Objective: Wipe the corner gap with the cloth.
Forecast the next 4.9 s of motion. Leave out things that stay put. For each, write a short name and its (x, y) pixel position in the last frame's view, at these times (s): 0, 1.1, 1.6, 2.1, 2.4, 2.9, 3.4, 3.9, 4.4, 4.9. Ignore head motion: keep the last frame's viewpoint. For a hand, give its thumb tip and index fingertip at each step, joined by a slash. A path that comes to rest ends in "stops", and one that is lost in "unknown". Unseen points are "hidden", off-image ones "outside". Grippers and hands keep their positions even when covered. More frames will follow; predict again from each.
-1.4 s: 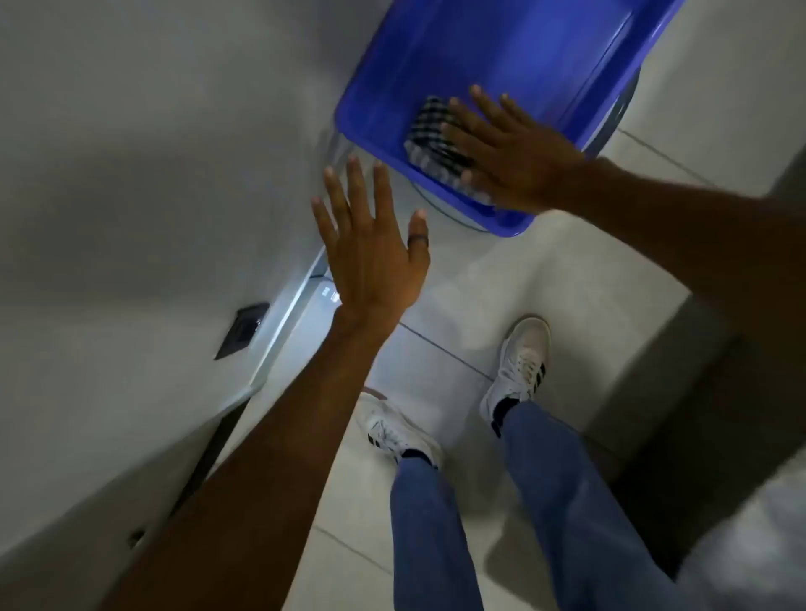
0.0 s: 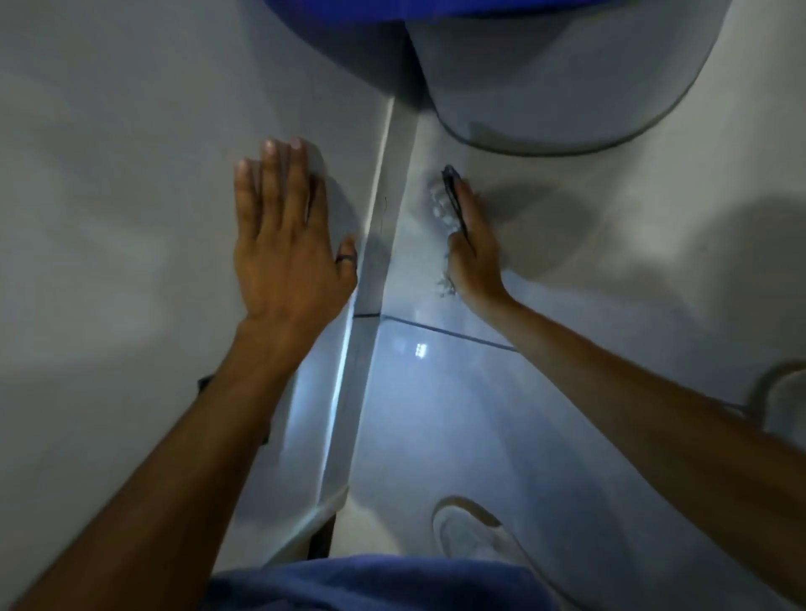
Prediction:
black and white checkered cloth: (445, 220) (389, 144) (384, 162) (373, 252) (342, 401) (359, 271) (343, 409) (349, 351) (353, 338) (378, 212)
left hand: (349, 231)/(307, 160) (330, 238)/(327, 166) (333, 231)/(332, 161) (340, 237)/(330, 173) (327, 302)/(295, 231) (267, 396)/(250, 337) (273, 393)/(255, 335) (264, 406)/(249, 350) (278, 396)/(257, 334) (325, 343)/(298, 283)
right hand: (454, 243)/(450, 187) (378, 154)/(403, 136) (371, 175)/(396, 149) (350, 270)/(387, 236) (321, 427)/(355, 367) (339, 286)/(378, 253) (309, 439)/(357, 378) (311, 391)/(359, 334) (317, 359)/(367, 314) (351, 227)/(389, 202)

